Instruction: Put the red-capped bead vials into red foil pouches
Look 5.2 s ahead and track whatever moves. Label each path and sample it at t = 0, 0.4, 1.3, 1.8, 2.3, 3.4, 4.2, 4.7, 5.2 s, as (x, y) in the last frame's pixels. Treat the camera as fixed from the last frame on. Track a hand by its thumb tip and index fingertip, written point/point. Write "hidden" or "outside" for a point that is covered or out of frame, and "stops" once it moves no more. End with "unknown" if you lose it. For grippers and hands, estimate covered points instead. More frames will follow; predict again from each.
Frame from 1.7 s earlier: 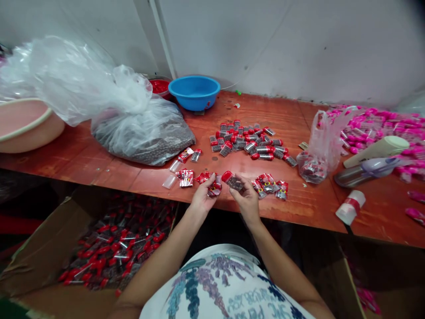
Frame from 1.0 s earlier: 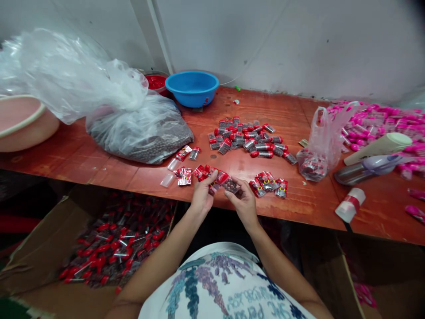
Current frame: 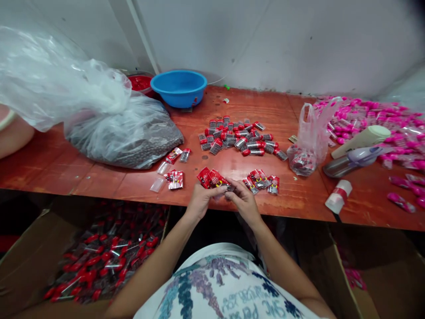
stack of red foil pouches: (207, 178) (209, 182) (167, 180) (166, 181) (183, 183) (193, 177) (196, 175) (200, 175) (201, 174)
red-capped bead vial: (185, 155) (185, 155) (185, 155) (183, 158) (211, 180) (223, 185) (225, 185) stops
left hand: (226, 187)/(221, 181) (223, 185)/(219, 178) (176, 175)/(172, 173) (168, 174)/(164, 173) (185, 174)/(182, 175) (210, 176)/(202, 175) (215, 184)/(210, 176) (219, 185)/(210, 169) (218, 177)/(210, 174)
right hand: (228, 193)/(227, 178) (234, 190)/(235, 186) (183, 174)/(181, 176) (177, 165)/(178, 159) (206, 185)/(208, 171) (217, 188)/(221, 178) (219, 190)/(224, 179) (221, 192)/(224, 183) (223, 192)/(226, 183)

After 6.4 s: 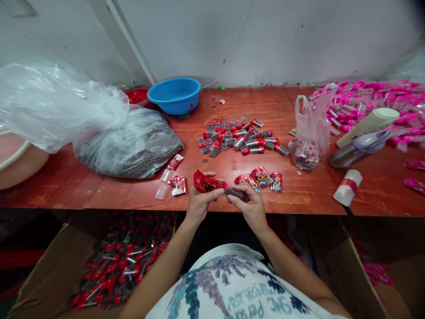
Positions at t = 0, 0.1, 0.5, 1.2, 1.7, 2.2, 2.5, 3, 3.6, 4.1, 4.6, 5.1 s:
stack of red foil pouches: (202, 182) (202, 182) (205, 182) (211, 183) (209, 187) (196, 183) (192, 184) (185, 186) (193, 185) (193, 185) (192, 183) (189, 178)
red-capped bead vial: (233, 192) (233, 192) (231, 190) (230, 190) (257, 179) hidden hidden hidden hidden hidden hidden hidden
red-capped bead vial: (215, 149) (215, 149) (215, 149) (215, 149) (215, 149) (215, 149) (215, 149) (216, 153) (213, 180) (218, 178) (215, 180) (220, 184)
left hand: (223, 191)/(214, 175) (223, 190)/(215, 178) (224, 190)/(219, 187) (230, 189)/(223, 188) (219, 185)/(217, 179) (202, 179)/(198, 176) (195, 178)/(192, 176) (188, 174)/(188, 177) (195, 173)/(194, 175) (194, 173)/(192, 175) (197, 174)/(194, 174) (205, 179)/(197, 176)
right hand: (230, 198)/(232, 189) (229, 198)/(231, 190) (229, 194)/(232, 185) (228, 198)/(227, 182) (251, 183)/(253, 175) (210, 178)/(208, 179) (201, 176)/(202, 181) (212, 158)/(211, 155) (208, 186)/(206, 171) (212, 184)/(213, 168) (210, 186)/(210, 172) (213, 189)/(212, 179)

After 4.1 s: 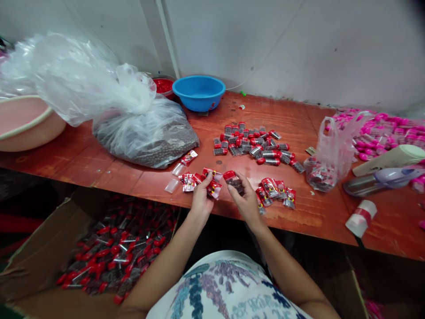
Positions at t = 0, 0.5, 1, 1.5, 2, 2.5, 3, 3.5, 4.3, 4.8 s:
stack of red foil pouches: (211, 184) (211, 183) (211, 177) (216, 179) (224, 193) (216, 179) (200, 177) (198, 182) (210, 181) (209, 178)
red-capped bead vial: (234, 182) (231, 183) (236, 189) (234, 189) (260, 189) hidden hidden hidden hidden hidden
red-capped bead vial: (220, 152) (220, 152) (220, 152) (220, 152) (220, 152) (220, 152) (218, 151) (220, 169) (234, 186) (237, 191)
left hand: (214, 173)/(211, 174) (217, 175)/(213, 174) (227, 181)/(218, 176) (233, 187)/(225, 176) (237, 190)/(231, 180) (229, 182)/(224, 177) (207, 172)/(202, 172) (200, 174)/(197, 175) (220, 176)/(215, 175) (227, 179)/(218, 179)
right hand: (231, 187)/(234, 172) (229, 189)/(230, 175) (232, 192)/(232, 182) (235, 197)/(235, 179) (259, 194)/(261, 183) (233, 183)/(228, 174) (217, 157)/(219, 154) (220, 175)/(219, 164) (230, 190)/(234, 177) (231, 194)/(232, 184)

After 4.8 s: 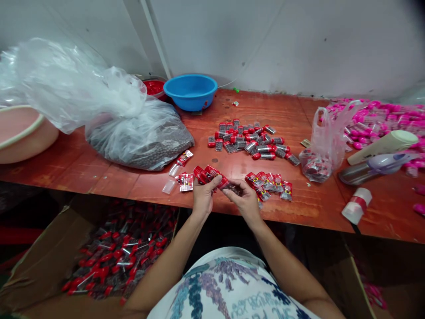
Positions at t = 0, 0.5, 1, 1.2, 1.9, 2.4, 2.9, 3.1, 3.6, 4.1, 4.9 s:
stack of red foil pouches: (203, 176) (206, 174) (212, 175) (213, 174) (222, 181) (220, 185) (207, 176) (201, 175) (197, 182) (203, 183) (206, 177)
red-capped bead vial: (232, 187) (232, 185) (241, 185) (240, 187) (244, 188) (257, 182) hidden hidden hidden hidden hidden
red-capped bead vial: hidden hidden hidden hidden hidden hidden hidden (228, 146) (221, 165) (225, 183) (233, 183)
left hand: (221, 176)/(212, 176) (225, 180)/(220, 178) (231, 182)/(224, 180) (231, 181)/(224, 179) (240, 189)/(235, 182) (230, 183)/(227, 178) (216, 173)/(209, 171) (207, 169)/(203, 170) (197, 174)/(195, 174) (208, 174)/(204, 174) (228, 183)/(219, 173)
right hand: (226, 191)/(227, 181) (229, 189)/(231, 182) (232, 189)/(234, 181) (233, 193)/(238, 174) (237, 195)/(238, 180) (251, 186)/(252, 178) (226, 169)/(220, 165) (225, 151)/(224, 147) (221, 168)/(219, 162) (223, 187)/(221, 177) (234, 190)/(233, 181)

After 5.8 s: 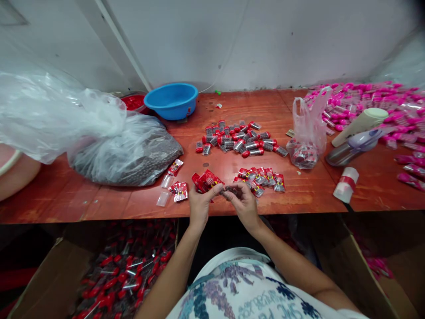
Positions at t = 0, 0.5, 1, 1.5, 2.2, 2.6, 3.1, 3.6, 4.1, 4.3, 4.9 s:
stack of red foil pouches: (201, 183) (200, 185) (215, 188) (249, 176) (329, 225) (271, 202) (222, 193) (205, 185) (199, 190) (200, 191) (196, 189)
red-capped bead vial: (231, 191) (226, 191) (244, 182) hidden hidden hidden hidden hidden hidden hidden hidden
red-capped bead vial: hidden hidden hidden hidden (253, 151) (253, 151) (253, 151) (240, 148) (236, 177) (233, 181) (230, 190)
left hand: (220, 186)/(215, 184) (221, 188)/(215, 186) (227, 189)/(224, 187) (252, 180)/(254, 170) (328, 226)/(339, 215) (280, 198)/(283, 193) (229, 190)/(226, 188) (210, 183)/(206, 181) (203, 184)/(200, 183) (205, 184)/(201, 183) (210, 186)/(206, 184)
right hand: (227, 193)/(230, 188) (227, 199)/(225, 181) (245, 190)/(243, 177) (260, 186)/(259, 171) (326, 240)/(322, 234) (291, 214)/(289, 209) (235, 189)/(233, 189) (232, 148)/(234, 142) (233, 180)/(230, 172) (231, 187)/(231, 177) (228, 192)/(231, 187)

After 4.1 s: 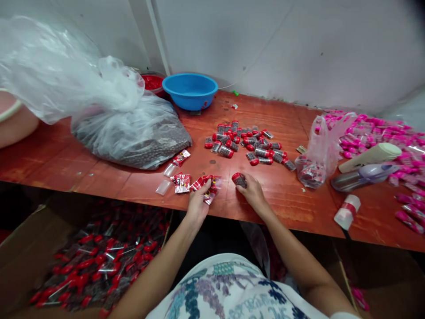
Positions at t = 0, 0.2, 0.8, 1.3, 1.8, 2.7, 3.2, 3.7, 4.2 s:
stack of red foil pouches: (206, 186) (207, 187) (206, 184) (211, 185) (211, 187) (219, 190) (218, 193) (218, 186) (212, 186)
red-capped bead vial: (240, 181) (238, 184) (235, 192) (234, 194) (233, 194) (232, 196) (252, 190) (255, 185) (255, 185)
red-capped bead vial: (252, 159) (252, 159) (252, 159) (252, 159) (252, 159) (252, 159) (252, 159) (252, 159) (245, 164)
left hand: (211, 180)/(208, 179) (213, 181)/(209, 179) (221, 184)/(216, 181) (230, 191)/(224, 186) (231, 195)/(225, 190) (234, 195)/(232, 193) (227, 191)/(225, 184) (230, 186)/(225, 182) (215, 180)/(213, 179)
right hand: (239, 183)/(238, 175) (239, 189)/(240, 180) (237, 194)/(240, 189) (237, 201)/(240, 194) (235, 201)/(238, 195) (236, 204)/(236, 194) (255, 193)/(255, 190) (233, 187)/(227, 178) (246, 167)/(242, 165)

